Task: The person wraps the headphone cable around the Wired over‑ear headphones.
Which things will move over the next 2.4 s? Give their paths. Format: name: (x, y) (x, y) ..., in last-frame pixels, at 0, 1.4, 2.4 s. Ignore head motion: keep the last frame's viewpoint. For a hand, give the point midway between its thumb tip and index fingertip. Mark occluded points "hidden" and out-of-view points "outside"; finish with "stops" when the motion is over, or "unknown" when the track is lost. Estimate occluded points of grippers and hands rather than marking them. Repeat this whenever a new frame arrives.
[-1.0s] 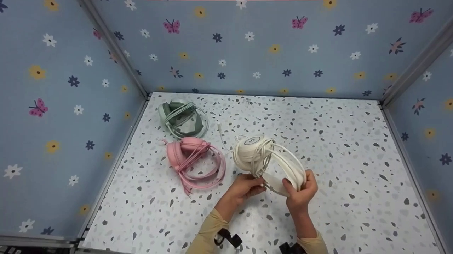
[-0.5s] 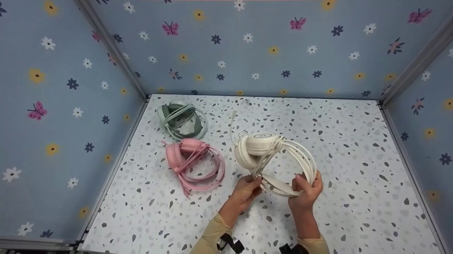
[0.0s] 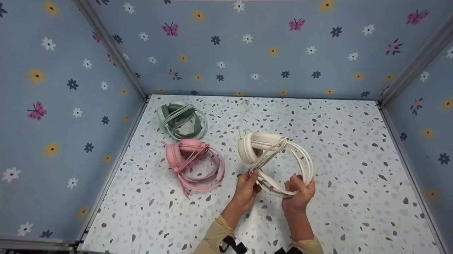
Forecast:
white wired over-ear headphones: (273, 159) (235, 120) (237, 123)
left hand: (253, 167) (221, 125) unknown
right hand: (289, 170) (274, 186) unknown

